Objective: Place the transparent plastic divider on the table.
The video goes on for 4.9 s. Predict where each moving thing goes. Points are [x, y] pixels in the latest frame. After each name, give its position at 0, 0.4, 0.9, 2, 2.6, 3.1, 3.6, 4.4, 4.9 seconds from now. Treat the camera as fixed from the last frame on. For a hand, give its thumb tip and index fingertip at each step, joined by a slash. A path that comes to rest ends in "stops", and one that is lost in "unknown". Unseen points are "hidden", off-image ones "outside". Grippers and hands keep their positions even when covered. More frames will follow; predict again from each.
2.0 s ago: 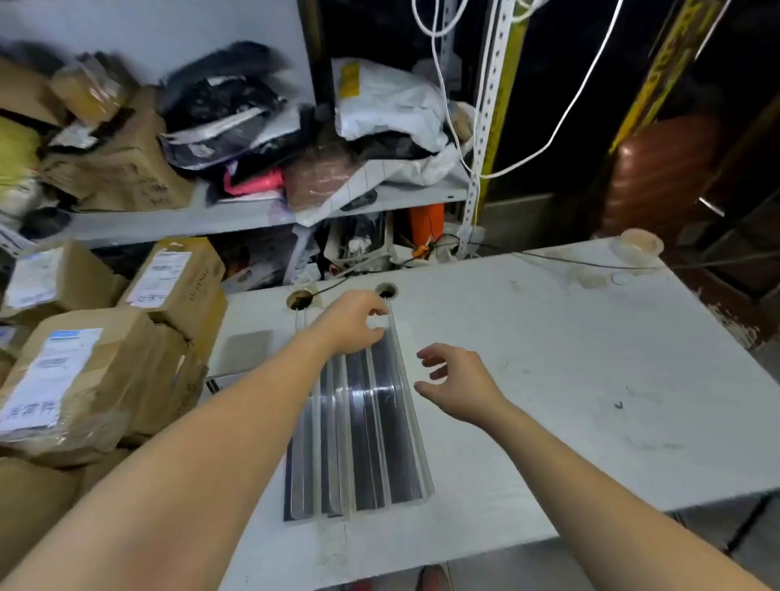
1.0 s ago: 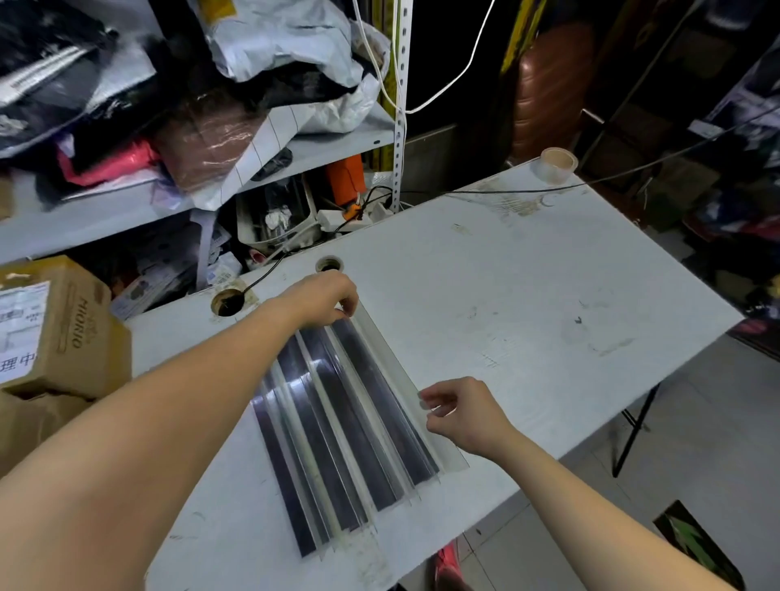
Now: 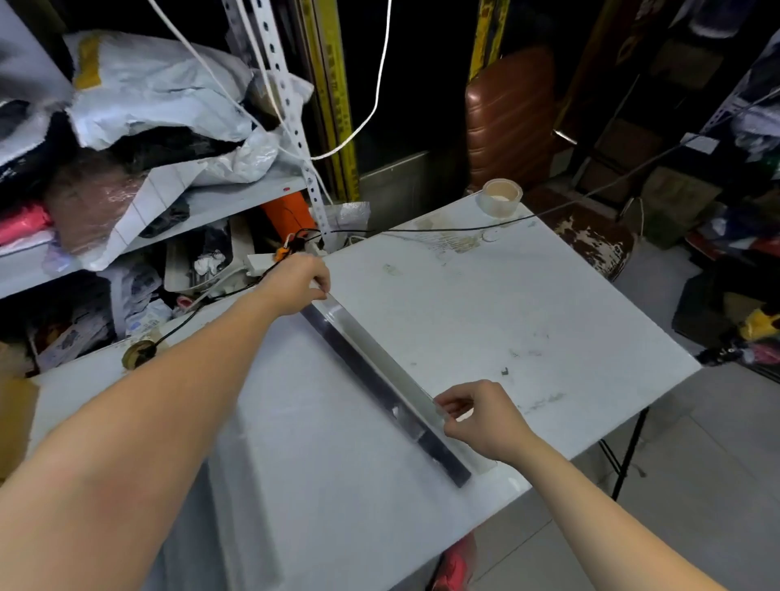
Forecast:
clear plastic divider with black strip: [390, 384] [457, 353] [493, 323] [515, 312] stops
clear plastic divider with black strip: [244, 500] [244, 500] [244, 500] [244, 500] [244, 500] [244, 500] [244, 500] [244, 500] [237, 482]
left hand: [322, 296]/[323, 294] [395, 264]/[395, 261] [441, 234]/[443, 232] [468, 227]/[473, 221] [452, 220]/[446, 201] [343, 252]/[331, 232] [172, 399]/[152, 376] [179, 398]/[187, 388] [189, 394]/[185, 394]
right hand: [452, 425]/[434, 409] [518, 393]/[503, 374] [545, 359]/[538, 348] [583, 354]/[569, 337] [559, 316]/[561, 287] [474, 288]/[479, 244] [326, 373]/[318, 324] [198, 491]/[221, 444] [226, 502]/[238, 474]

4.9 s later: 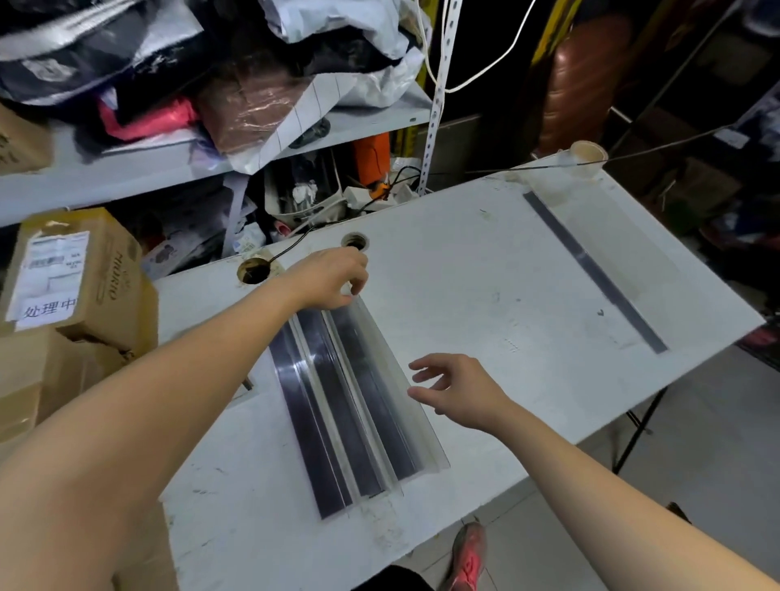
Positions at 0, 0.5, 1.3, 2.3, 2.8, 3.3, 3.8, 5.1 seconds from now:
clear plastic divider with black strip: [384, 384] [386, 372] [463, 337] [541, 296] [541, 297] stops
left hand: [348, 299]/[351, 297] [346, 295]/[345, 289] [410, 242]/[409, 239] [496, 205]/[497, 198] [497, 207]/[503, 192] [474, 208]/[474, 176] [376, 248]/[357, 212] [320, 323]/[323, 323]
right hand: [411, 389]/[410, 369] [437, 411]/[419, 384] [536, 378]/[509, 363] [618, 333]/[595, 319] [608, 335]/[591, 319] [578, 298]/[575, 265] [489, 268]/[484, 224] [377, 421]/[367, 390]

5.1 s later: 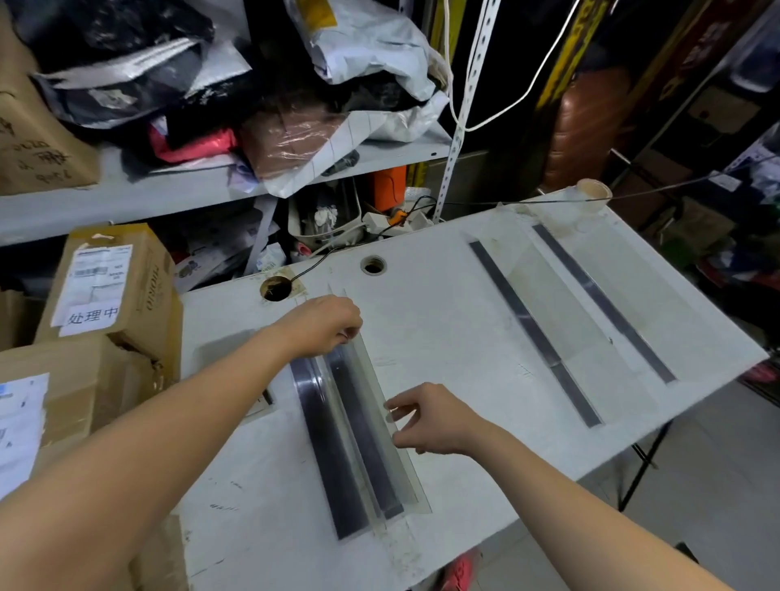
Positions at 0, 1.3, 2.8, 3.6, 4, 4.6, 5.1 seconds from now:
clear plastic divider with black strip: [372, 420] [477, 355] [470, 354] stops
left hand: [343, 341]/[347, 340] [428, 265]/[433, 259] [435, 247]/[437, 227] [286, 314]/[271, 300] [286, 397]/[271, 366] [301, 389]/[321, 379] [302, 365]/[308, 365]
right hand: [401, 438]/[389, 408] [527, 409]/[506, 382] [521, 383]/[514, 351] [387, 342]/[380, 296] [353, 419]/[344, 372] [358, 460]/[358, 428] [385, 470]/[369, 441]

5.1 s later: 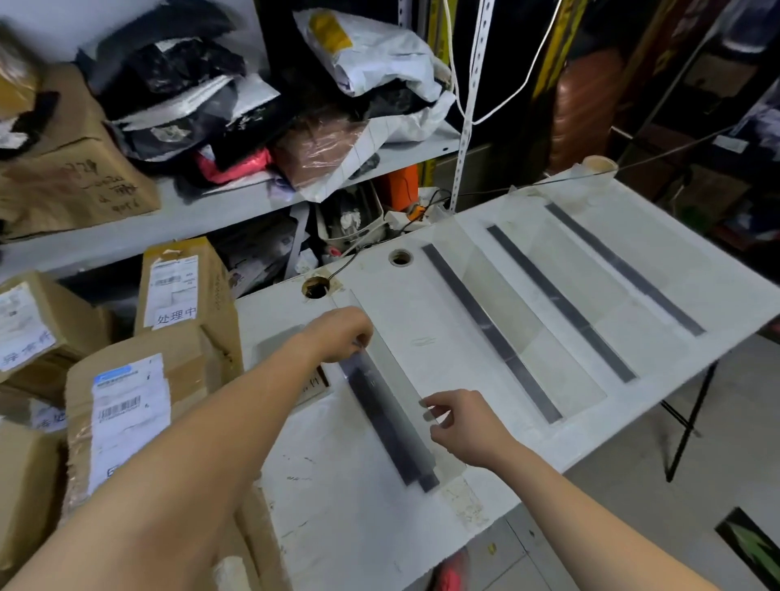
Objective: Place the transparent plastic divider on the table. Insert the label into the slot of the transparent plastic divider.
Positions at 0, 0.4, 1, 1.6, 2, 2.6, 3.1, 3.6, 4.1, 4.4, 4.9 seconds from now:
clear plastic divider with black strip: [396, 402] [401, 393] [413, 377] stops
clear label holder reading 异常件: [310, 385] [310, 385] [310, 385] [310, 385] [310, 385] [310, 385] [310, 385] [310, 385] [302, 382] [304, 378] [325, 322]
left hand: [353, 346]/[359, 346] [358, 319]/[358, 316] [366, 292]/[364, 285] [383, 287]/[382, 281] [374, 289]/[372, 282] [375, 287]/[378, 264] [315, 332]/[294, 311] [301, 389]/[279, 371] [295, 386]/[279, 381] [296, 379]/[275, 372] [304, 386]/[287, 370]
right hand: [441, 427]/[422, 405] [469, 418]/[444, 406] [478, 416]/[455, 400] [477, 422]/[455, 403] [473, 422]/[453, 403] [450, 411]/[451, 385] [414, 370]/[406, 331] [339, 370]/[320, 340] [311, 376]/[299, 365] [314, 363]/[307, 364] [330, 309]/[322, 310]

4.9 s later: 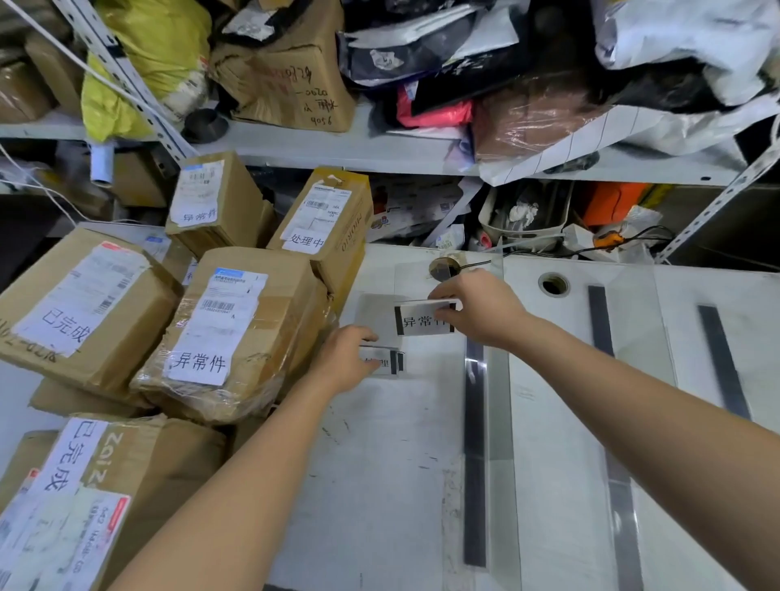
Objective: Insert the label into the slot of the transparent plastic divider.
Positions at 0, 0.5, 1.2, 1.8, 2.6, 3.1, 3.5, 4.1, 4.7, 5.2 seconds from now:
clear label holder reading 异常件: [425, 318] [436, 324] [532, 328] [602, 339] [607, 347] [662, 345] outside outside outside outside
clear label holder reading 待处理: [378, 361] [381, 356] [411, 340] [448, 330] [448, 304] stops
left hand: [377, 362]/[372, 338] [378, 351]/[380, 341] [404, 324]/[413, 311] [445, 317]/[454, 311] [445, 296]/[450, 287] [464, 263]/[460, 249] [627, 284]/[602, 257] [740, 308]/[708, 272] [655, 318]/[625, 288] [654, 323]/[620, 292]
right hand: [437, 309]/[429, 304] [451, 316]/[443, 305] [550, 319]/[546, 288] [620, 333]/[617, 311] [629, 344]/[626, 325] [687, 338]/[681, 316] outside outside outside outside

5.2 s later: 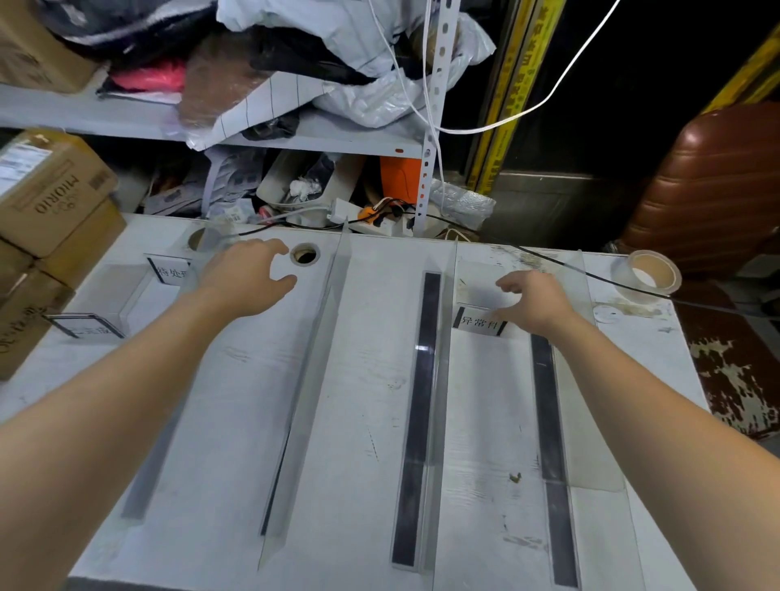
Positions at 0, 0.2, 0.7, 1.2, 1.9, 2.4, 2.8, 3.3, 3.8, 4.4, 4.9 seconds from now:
clear label holder reading 已完成: [85, 327] [85, 327] [85, 327] [85, 327] [77, 326] [50, 296] [12, 250] [52, 228] [192, 225] [346, 266] [374, 277]
clear label holder reading 处理中: hidden hidden hidden hidden hidden [46, 282] [7, 225] [46, 199] [102, 203] [234, 263] [270, 271]
left hand: [296, 278]/[283, 252] [277, 270]/[262, 241] [124, 267]/[122, 227] [31, 309]/[40, 273] [53, 331]/[66, 301] [33, 295]/[44, 280] outside [31, 221]/[18, 204] [78, 196]/[72, 184] [215, 247]/[216, 241] [255, 259]/[257, 256]
right hand: [493, 313]/[500, 285] [474, 270]/[484, 238] [291, 256]/[304, 221] [88, 294]/[106, 264] [103, 322]/[101, 321] [61, 288]/[59, 286] [31, 248]/[43, 237] [92, 216]/[94, 192] [220, 218]/[218, 207] [368, 261]/[373, 252] [392, 272]/[395, 270]

